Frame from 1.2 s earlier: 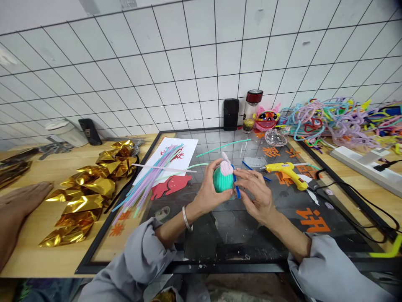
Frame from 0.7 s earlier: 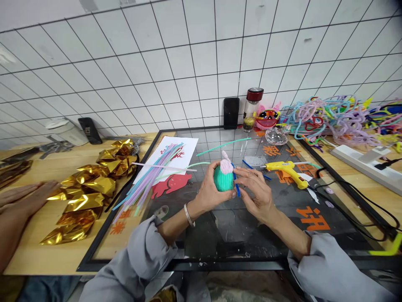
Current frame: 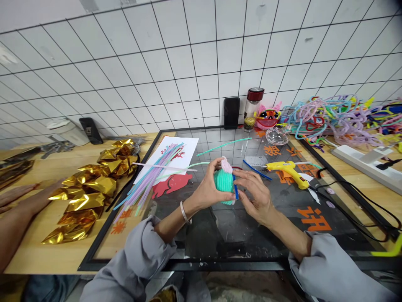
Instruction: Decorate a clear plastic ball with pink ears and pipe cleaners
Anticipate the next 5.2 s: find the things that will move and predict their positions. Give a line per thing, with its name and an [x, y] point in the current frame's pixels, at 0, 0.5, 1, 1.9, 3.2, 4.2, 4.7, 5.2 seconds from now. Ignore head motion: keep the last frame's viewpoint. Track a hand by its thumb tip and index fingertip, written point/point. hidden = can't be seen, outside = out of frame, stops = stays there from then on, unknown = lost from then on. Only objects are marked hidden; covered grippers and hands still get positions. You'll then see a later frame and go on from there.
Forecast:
yellow hot glue gun: [288, 169] [288, 169] [288, 169] [288, 169] [288, 169] [284, 158] [282, 153] [245, 155]
left hand: [237, 197]/[224, 162] [237, 195]/[219, 179] [236, 195]/[219, 176] [228, 187]/[234, 180] [234, 198]/[219, 155] [225, 186]/[211, 154] [222, 181]/[209, 153] [221, 180]/[210, 152]
right hand: [239, 191]/[232, 185] [241, 187]/[235, 182] [240, 189]/[233, 181] [240, 188]/[237, 173] [237, 193]/[231, 176] unknown

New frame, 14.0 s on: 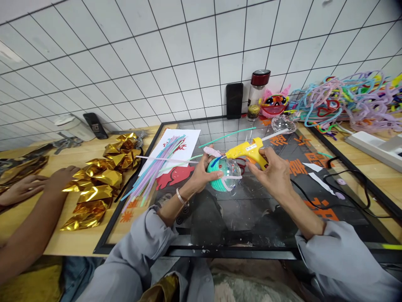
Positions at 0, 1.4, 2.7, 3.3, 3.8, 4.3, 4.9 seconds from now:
yellow hot glue gun: [252, 149] [252, 152] [252, 151] [256, 149] [282, 147] [282, 151] [283, 153]
left hand: [224, 173]/[213, 145] [224, 173]/[213, 145] [224, 173]/[214, 146] [225, 174]/[214, 146] [226, 175]/[216, 146] [230, 178]/[220, 147] [238, 184]/[221, 145]
right hand: [247, 161]/[257, 158] [249, 163]/[257, 158] [249, 164]/[257, 159] [250, 161]/[259, 157] [274, 151]/[283, 152] [278, 150]/[282, 149] [239, 177]/[230, 177]

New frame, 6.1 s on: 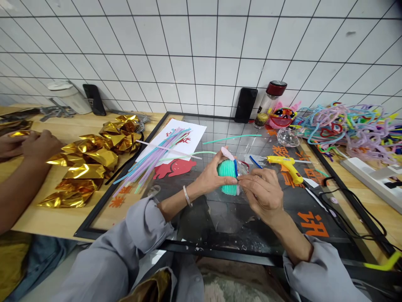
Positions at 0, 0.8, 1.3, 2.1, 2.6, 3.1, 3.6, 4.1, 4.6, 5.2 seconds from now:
left hand: [240, 183]/[230, 146] [240, 173]/[230, 147] [236, 171]/[227, 148] [234, 170]/[227, 151] [231, 168]/[226, 155] [231, 167]/[226, 155] [232, 168]/[225, 155] [227, 170]/[219, 165] [231, 186]/[234, 169] [233, 192]/[238, 170]
right hand: [245, 183]/[237, 185] [240, 185]/[236, 185] [248, 181]/[240, 180] [240, 188]/[233, 186] [237, 192]/[231, 192] [234, 196]/[231, 198] [236, 194]/[231, 197] [240, 191]/[234, 193] [241, 189]/[235, 189] [244, 189]/[236, 187]

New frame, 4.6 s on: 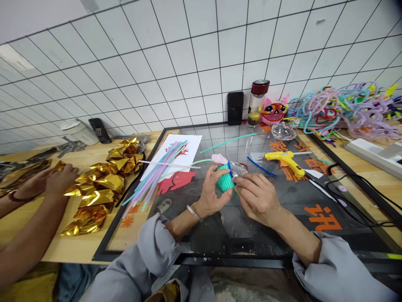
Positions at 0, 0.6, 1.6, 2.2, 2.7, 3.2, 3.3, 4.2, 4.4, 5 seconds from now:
yellow hot glue gun: [286, 159] [286, 159] [285, 157] [286, 148] [271, 154] [270, 156] [270, 156] [272, 158] [272, 158] [275, 155]
left hand: [230, 191]/[230, 173] [234, 196]/[234, 174] [233, 190]/[226, 162] [234, 189]/[226, 162] [235, 191]/[229, 163] stops
right hand: [239, 192]/[234, 193] [243, 191]/[235, 191] [282, 161]/[297, 164] [281, 158]/[288, 155] [266, 165]/[273, 158] [265, 167]/[271, 161] [266, 166]/[271, 161] [271, 167]/[274, 163] [270, 166]/[274, 163] [272, 163]/[278, 160]

